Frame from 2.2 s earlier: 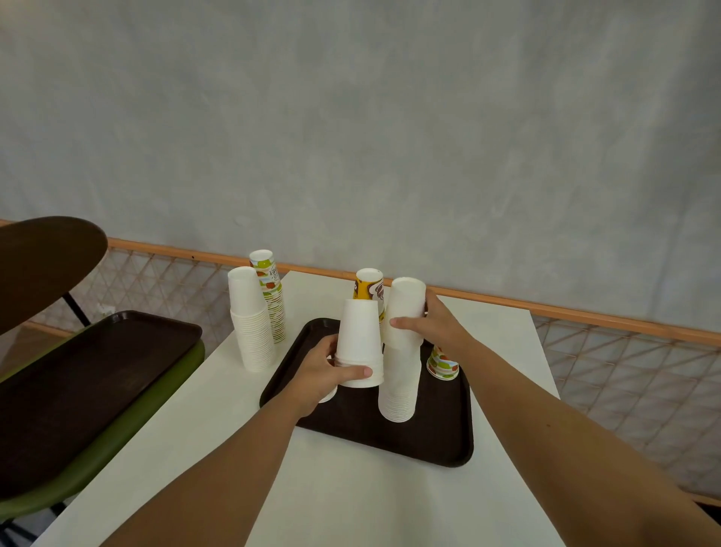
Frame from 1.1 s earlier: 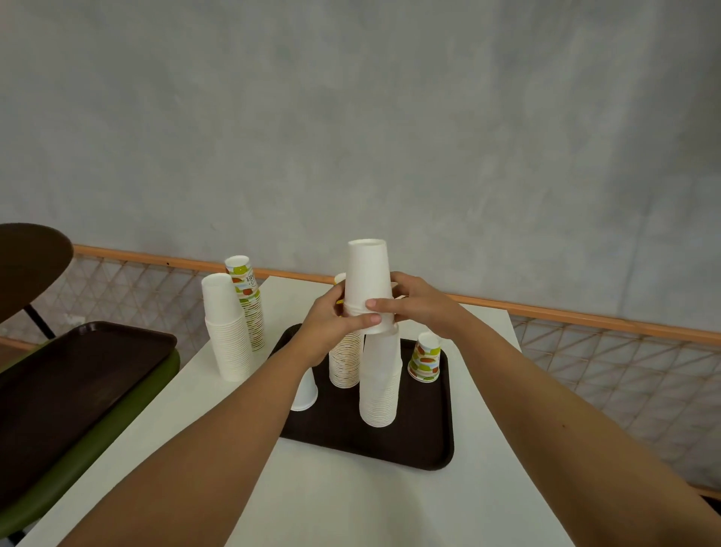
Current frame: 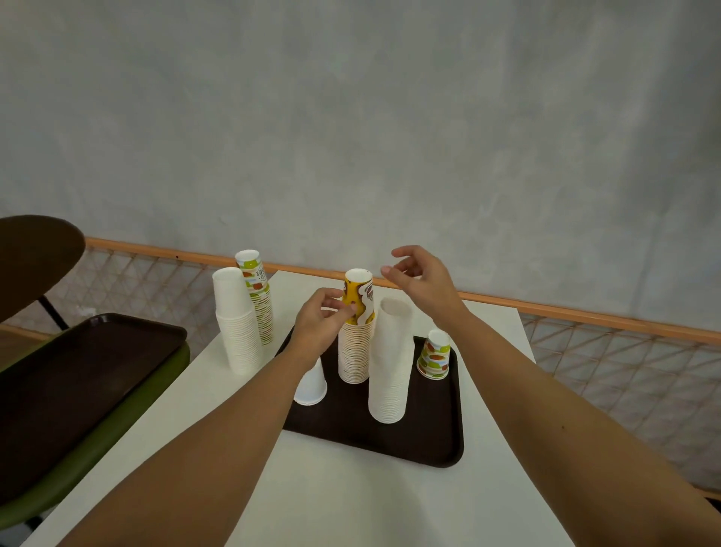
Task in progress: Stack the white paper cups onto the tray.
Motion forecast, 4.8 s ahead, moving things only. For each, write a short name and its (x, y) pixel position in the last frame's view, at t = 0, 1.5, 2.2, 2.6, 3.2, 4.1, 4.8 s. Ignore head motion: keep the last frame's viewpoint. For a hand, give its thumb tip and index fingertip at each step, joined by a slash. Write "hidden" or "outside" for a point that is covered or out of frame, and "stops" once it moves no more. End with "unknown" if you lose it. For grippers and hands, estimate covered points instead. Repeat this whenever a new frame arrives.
tall stack of white paper cups: (237, 321) (221, 305) (237, 316) (229, 325) (231, 325) (239, 315) (251, 314)
left hand: (354, 302)/(344, 291) (225, 359)/(214, 336) (248, 360)/(241, 341) (232, 370)/(235, 357) (231, 374)/(235, 347) (252, 363)/(251, 331) (255, 357)/(249, 328)
right hand: (383, 265)/(391, 252) (206, 306)/(245, 286) (212, 302)/(246, 282) (209, 302)/(240, 288) (213, 291)/(246, 284) (233, 244)/(261, 238) (284, 281)/(319, 275)

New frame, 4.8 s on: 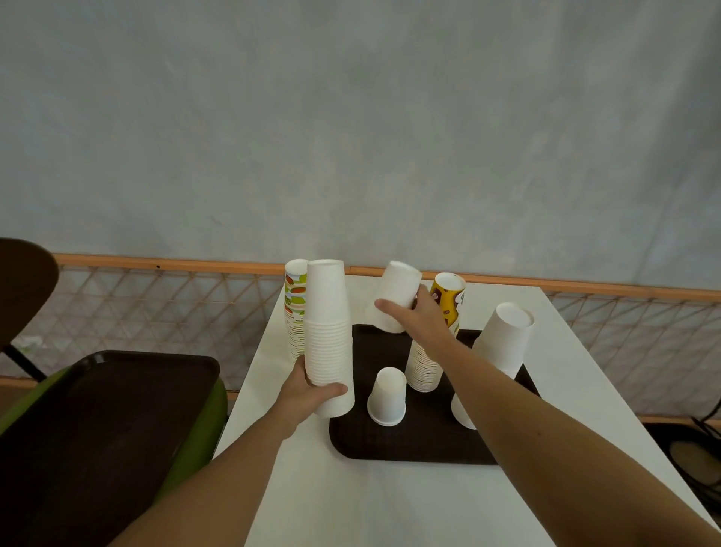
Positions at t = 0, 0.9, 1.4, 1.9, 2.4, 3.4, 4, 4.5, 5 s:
tall stack of white paper cups: (329, 338) (331, 344) (347, 342) (350, 345) (342, 362) (331, 354) (343, 349) (342, 349) (340, 363)
left hand: (350, 389)/(320, 353) (348, 397)/(320, 359) (363, 394)/(333, 354) (364, 397)/(337, 359) (356, 410)/(331, 369) (350, 402)/(322, 366) (361, 392)/(331, 355) (356, 396)/(329, 357) (356, 399)/(327, 357)
right hand: (378, 299)/(404, 285) (368, 355)/(394, 327) (344, 309)/(361, 286) (343, 299)/(361, 283) (357, 255)/(374, 248) (379, 373)/(401, 344) (348, 306)/(364, 289) (330, 319)/(350, 292) (338, 287)/(357, 265)

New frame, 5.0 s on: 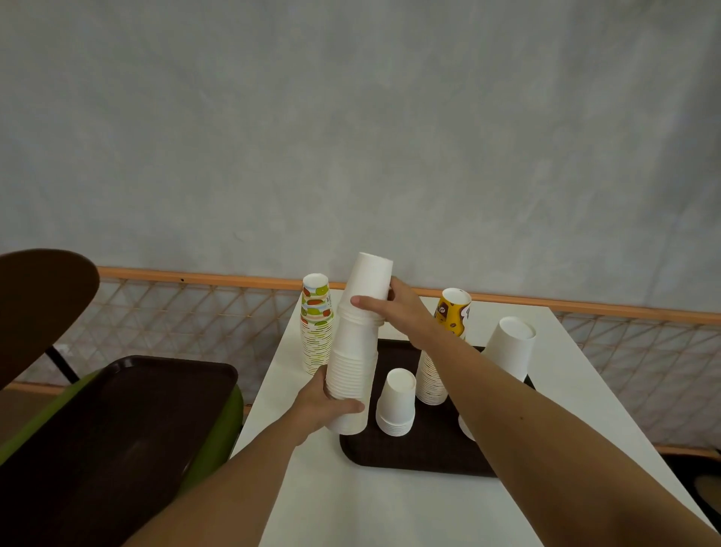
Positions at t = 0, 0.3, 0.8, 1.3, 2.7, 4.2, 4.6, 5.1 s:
right hand: (352, 297)/(370, 279) (371, 274)/(391, 257) (388, 330)/(414, 310) (386, 376)/(409, 350) (361, 294)/(377, 278) (387, 315)/(400, 301) (349, 339)/(363, 318) (348, 325)/(364, 303)

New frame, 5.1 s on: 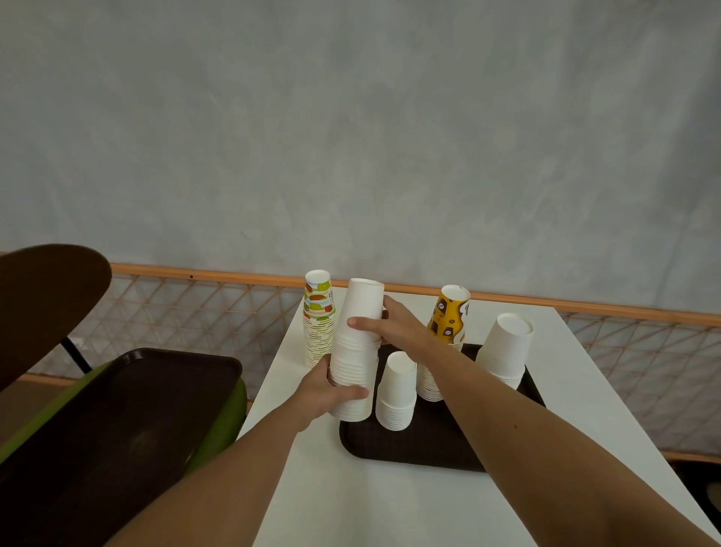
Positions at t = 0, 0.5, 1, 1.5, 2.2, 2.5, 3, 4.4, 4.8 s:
tall stack of white paper cups: (355, 367) (350, 364) (346, 363) (348, 358) (363, 352) (363, 357) (355, 362) (353, 337) (357, 333)
left hand: (368, 389)/(347, 356) (365, 392)/(340, 357) (362, 391)/(338, 359) (363, 386)/(339, 354) (376, 380)/(357, 351) (377, 378)/(357, 350) (371, 385)/(349, 356) (365, 358)/(348, 333) (373, 364)/(355, 335)
right hand: (347, 318)/(363, 298) (373, 273)/(395, 261) (387, 339)/(412, 318) (387, 336)/(409, 319) (349, 333)/(363, 314) (352, 320)/(367, 304) (375, 279)/(393, 267) (345, 321)/(365, 299) (347, 313)/(359, 297)

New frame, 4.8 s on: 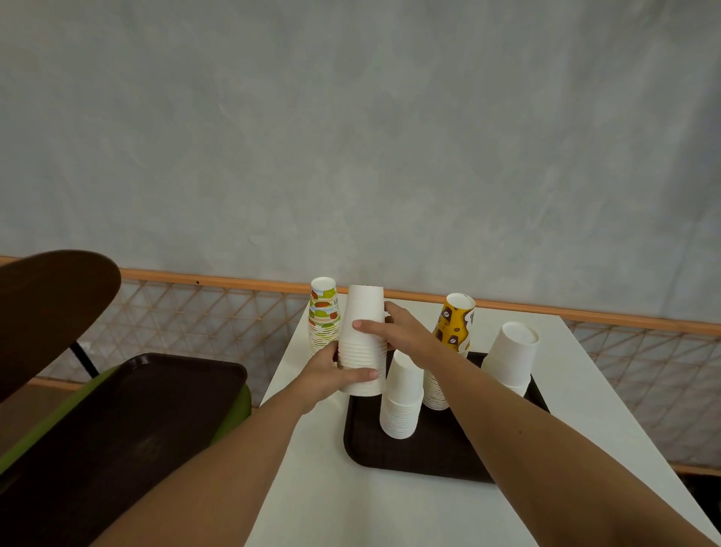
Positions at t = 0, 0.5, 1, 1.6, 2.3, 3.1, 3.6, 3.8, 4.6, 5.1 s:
tall stack of white paper cups: (363, 341) (359, 361) (352, 359) (354, 356) (365, 348) (369, 355) (358, 355) (354, 351) (364, 332) (370, 345)
left hand: (378, 372)/(360, 343) (373, 379)/(350, 347) (366, 385)/(341, 353) (369, 382)/(344, 352) (379, 375)/(355, 344) (383, 379)/(359, 342) (370, 382)/(346, 349) (367, 379)/(345, 348) (378, 359)/(356, 330) (387, 361)/(364, 330)
right hand: (352, 321)/(365, 305) (359, 296)/(375, 284) (395, 282)/(416, 267) (391, 359)/(416, 331) (367, 323)/(385, 304) (365, 310)/(380, 294) (392, 289)/(417, 273) (394, 323)/(420, 300) (374, 309)/(393, 289) (363, 311)/(376, 300)

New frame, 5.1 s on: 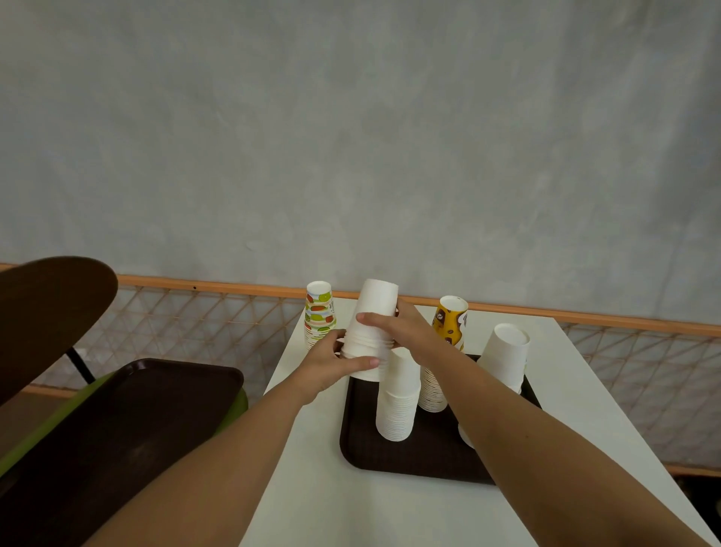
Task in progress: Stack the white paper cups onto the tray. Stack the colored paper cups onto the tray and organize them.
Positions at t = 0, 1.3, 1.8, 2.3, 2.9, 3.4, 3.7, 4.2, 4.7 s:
tall stack of white paper cups: (365, 347) (353, 343) (386, 303) (411, 313) (406, 342) stops
left hand: (381, 362)/(358, 333) (365, 363)/(346, 341) (401, 324)/(379, 304) (369, 315)/(372, 312) (356, 311)/(362, 313) (299, 329)/(295, 324) (297, 347)/(283, 333) (320, 368)/(299, 342) (335, 369)/(318, 349)
right hand: (357, 314)/(371, 303) (391, 320)/(413, 301) (373, 313)/(384, 293) (399, 323)/(418, 298) (395, 294)/(404, 276) (318, 297)/(337, 272) (303, 304)/(335, 281) (291, 309)/(325, 287) (308, 312)/(327, 298)

